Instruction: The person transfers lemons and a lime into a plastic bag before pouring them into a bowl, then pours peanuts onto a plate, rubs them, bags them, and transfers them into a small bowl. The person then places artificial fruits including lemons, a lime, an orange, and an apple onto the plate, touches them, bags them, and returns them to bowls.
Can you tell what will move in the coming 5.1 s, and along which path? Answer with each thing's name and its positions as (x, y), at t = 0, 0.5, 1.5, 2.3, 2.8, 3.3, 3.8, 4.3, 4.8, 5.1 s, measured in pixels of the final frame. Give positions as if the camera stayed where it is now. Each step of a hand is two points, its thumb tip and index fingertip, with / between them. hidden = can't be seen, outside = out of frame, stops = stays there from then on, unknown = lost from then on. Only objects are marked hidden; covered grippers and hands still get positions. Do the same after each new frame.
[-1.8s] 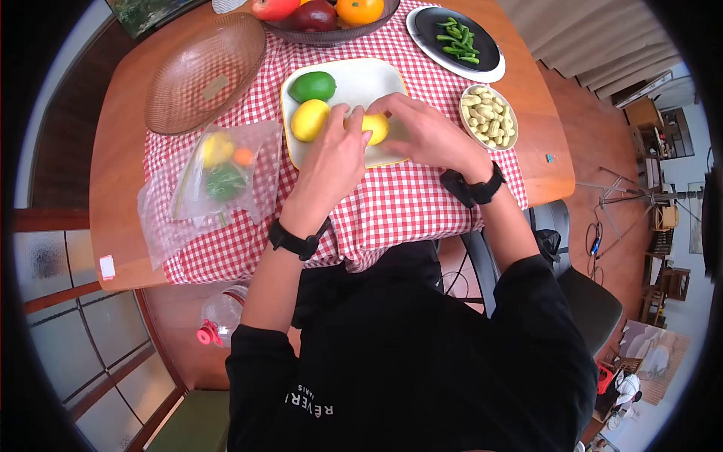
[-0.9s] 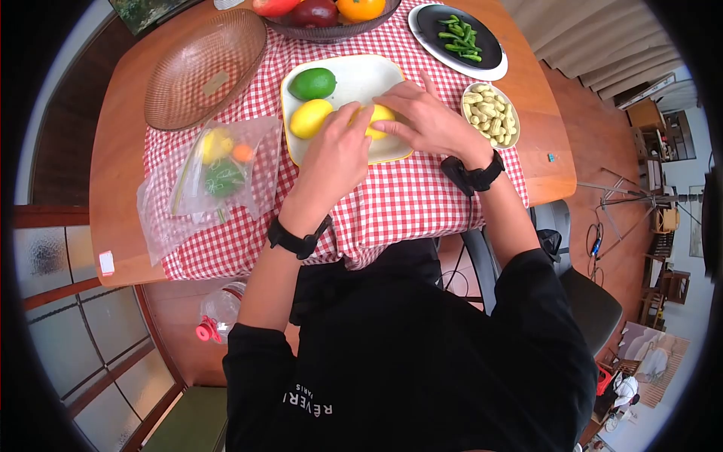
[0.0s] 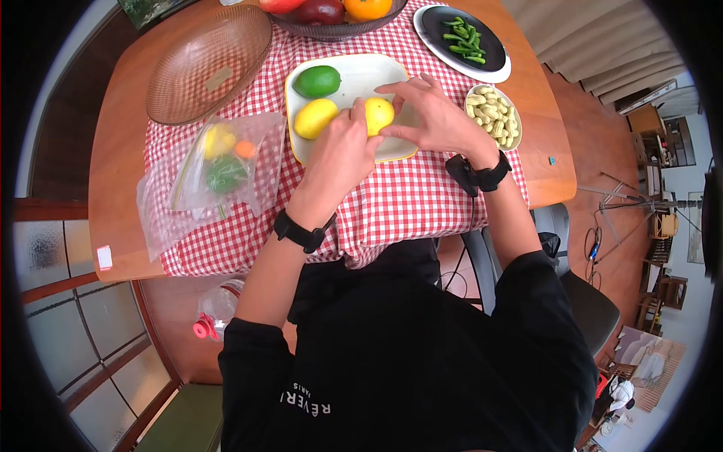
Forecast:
large yellow lemon: (375, 115) (375, 117) (384, 124) (377, 128) (381, 128) (382, 127) (382, 127) (410, 78) (399, 82) (400, 80)
left hand: (375, 142)/(364, 107) (370, 140)/(376, 106) (379, 142)/(376, 103) (362, 146)/(381, 111) (376, 143)/(374, 111) (378, 141)/(372, 104) (372, 148)/(369, 113) (276, 185)/(256, 175) (233, 206)/(234, 218) (237, 210)/(233, 221)
right hand: (385, 132)/(382, 97) (391, 112)/(391, 93) (400, 140)/(389, 107) (389, 145)/(380, 101) (395, 147)/(383, 107) (393, 139)/(385, 106) (387, 143)/(385, 110) (411, 100)/(426, 61) (399, 102)/(416, 66) (399, 98)/(424, 61)

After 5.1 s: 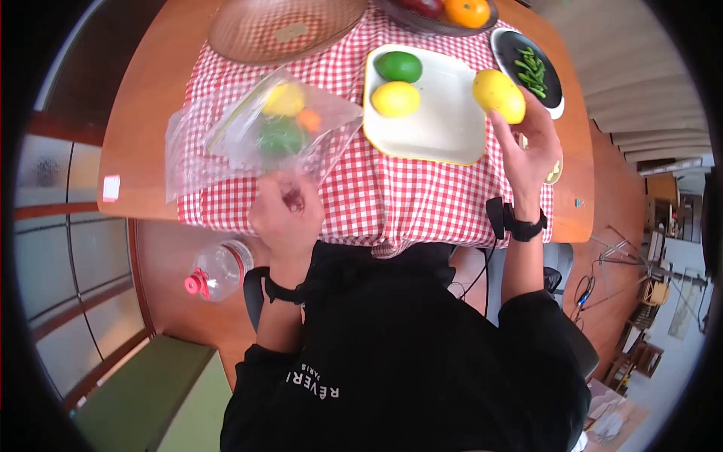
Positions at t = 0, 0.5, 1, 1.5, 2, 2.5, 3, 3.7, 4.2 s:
large yellow lemon: (498, 96) (280, 138) (241, 138) (235, 139) stops
yellow lemon: (395, 99) (395, 99) (395, 99) (395, 100) (430, 133) (431, 114) (435, 115) (439, 118) (444, 114)
clear zip bag: (288, 125) (275, 127) (261, 137) (270, 144) stops
left hand: (294, 169)/(287, 180) (307, 180)/(299, 181) (310, 190)/(300, 189) (350, 220)/(339, 220) (433, 147)/(448, 110) (438, 119)/(433, 91) (434, 134)/(434, 98) (437, 135)/(453, 102) (439, 130)/(441, 105)
right hand: (487, 111)/(516, 85) (286, 156)/(294, 119) (267, 149)/(268, 121) (412, 115)/(401, 83) (444, 127)/(440, 103) (450, 131)/(456, 97) (459, 133)/(461, 99) (458, 129)/(466, 94) (471, 124)/(466, 99)

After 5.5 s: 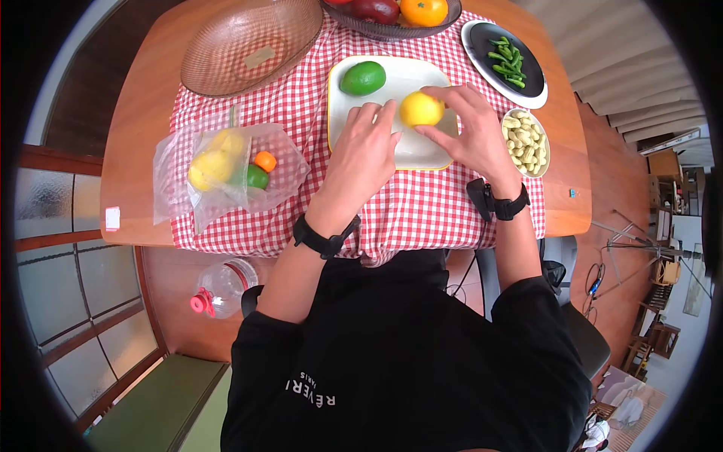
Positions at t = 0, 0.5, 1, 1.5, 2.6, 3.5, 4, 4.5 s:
large yellow lemon: (210, 171) (210, 171) (210, 171) (212, 185) (217, 174) (219, 168) stops
yellow lemon: (421, 110) (427, 96) (335, 151) (264, 186) (261, 139) (279, 140) stops
green lime: (363, 78) (363, 78) (363, 78) (363, 78) (363, 78) (391, 119) (411, 135) (399, 137)
left hand: (395, 138)/(392, 102) (355, 177)/(360, 156) (258, 200)/(255, 220) (270, 227)/(268, 235) (297, 209)/(275, 221) (379, 198)/(377, 184) (401, 150)/(407, 117) (405, 143)/(403, 119)
right hand: (423, 128)/(427, 93) (424, 115)/(440, 81) (329, 181)/(333, 129) (267, 209)/(262, 176) (289, 166)/(290, 139) (400, 133)/(392, 98) (430, 134)/(422, 108) (424, 139)/(423, 117)

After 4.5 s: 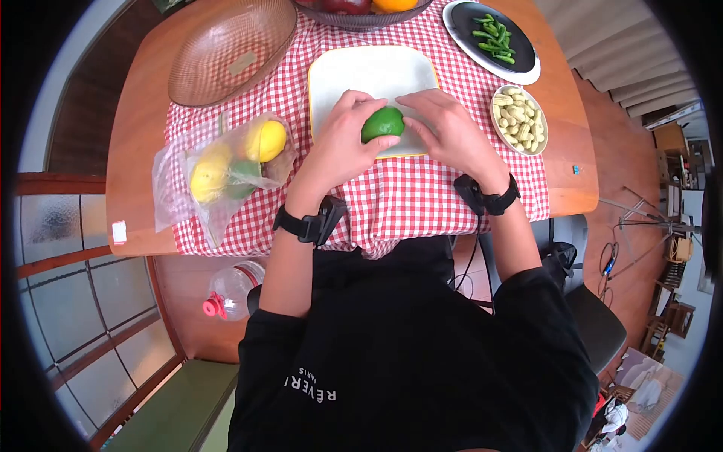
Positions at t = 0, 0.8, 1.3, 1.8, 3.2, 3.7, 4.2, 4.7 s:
large yellow lemon: (210, 174) (210, 174) (210, 174) (209, 179) (199, 115) (189, 7) (238, 25) hidden
yellow lemon: (265, 140) (265, 140) (265, 140) (266, 153) (230, 99) outside (268, 4) (241, 2)
yellow lemon: (219, 153) (219, 153) (219, 153) (225, 154) hidden hidden (284, 24) (266, 7)
green lime: (383, 125) (398, 96) (293, 154) (256, 178) (231, 148) (232, 19) (249, 37) (242, 34)
green lime: (242, 179) (242, 179) (242, 179) hidden (183, 162) (189, 51) (257, 55) (254, 53)
small orange: hidden hidden hidden hidden (240, 110) outside (225, 29) (227, 67)
clear zip bag: (236, 171) (236, 171) (233, 178) (236, 180) (207, 143) (228, 24) (266, 18) (250, 14)
left hand: (388, 130)/(383, 107) (372, 135)/(367, 104) (267, 208)/(262, 195) (269, 205)/(264, 185) (178, 133)/(163, 114) (147, 26)/(161, 15) (196, 48)/(214, 47) (206, 46)/(205, 48)
right hand: (407, 124)/(403, 101) (401, 115)/(402, 82) (296, 173)/(292, 134) (274, 189)/(265, 158) (282, 85)/(275, 73) outside/(237, 26) outside outside

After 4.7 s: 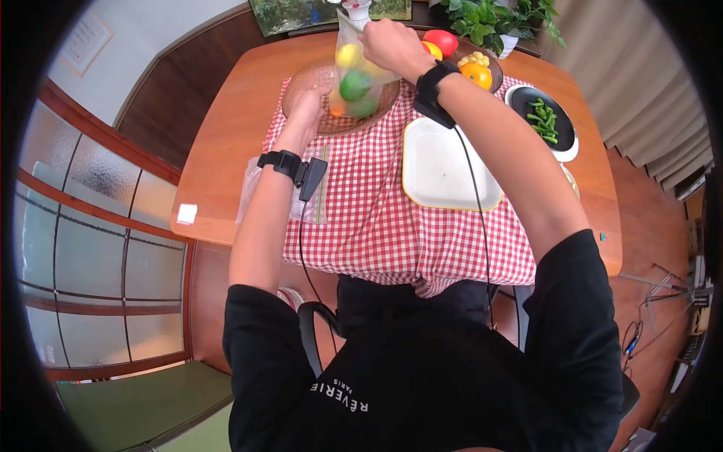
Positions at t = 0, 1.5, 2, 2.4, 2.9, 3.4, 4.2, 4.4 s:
yellow lemon: (349, 55) hidden (363, 78) stops
yellow lemon: (374, 68) (343, 90) stops
green lime: (355, 85) (343, 114) stops
small orange: (337, 108) (324, 119) stops
clear zip bag: (361, 70) hidden (274, 176) (329, 174) stops

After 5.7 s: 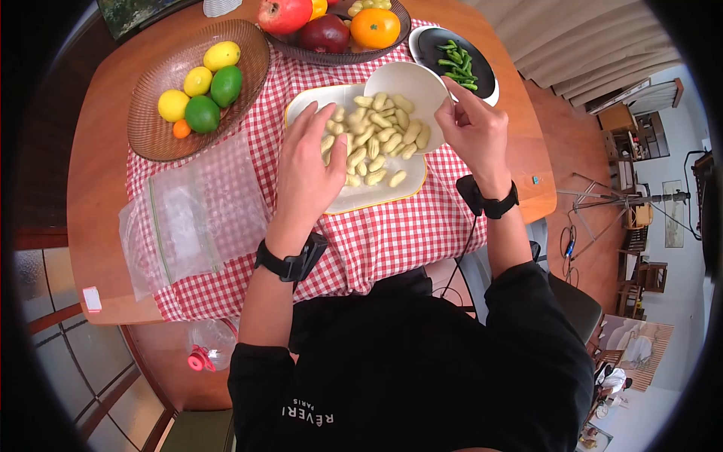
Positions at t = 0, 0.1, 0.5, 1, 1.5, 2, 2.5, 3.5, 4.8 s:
small white bowl: (408, 106) (409, 105) (399, 102) (449, 82) (473, 144) stops
pile of peanuts in shells: (373, 137) (370, 139) (365, 143) (365, 143) (365, 143) (357, 142) (363, 148) (361, 145) (357, 141)
left hand: (342, 136)/(331, 105) (342, 137)/(330, 106) (347, 141)/(334, 110) (350, 146)/(335, 109) (356, 187)/(362, 142) (342, 178)/(346, 116) (346, 164)/(355, 123) (351, 169)/(348, 113) (339, 181)/(350, 139)
right hand: (442, 103)/(442, 82) (442, 102)/(441, 79) (439, 104)/(425, 79) (487, 96)/(489, 73) (507, 145)/(514, 141) (382, 176)/(356, 122) (377, 148)/(365, 123) (375, 150)/(365, 112) (389, 167)/(366, 138)

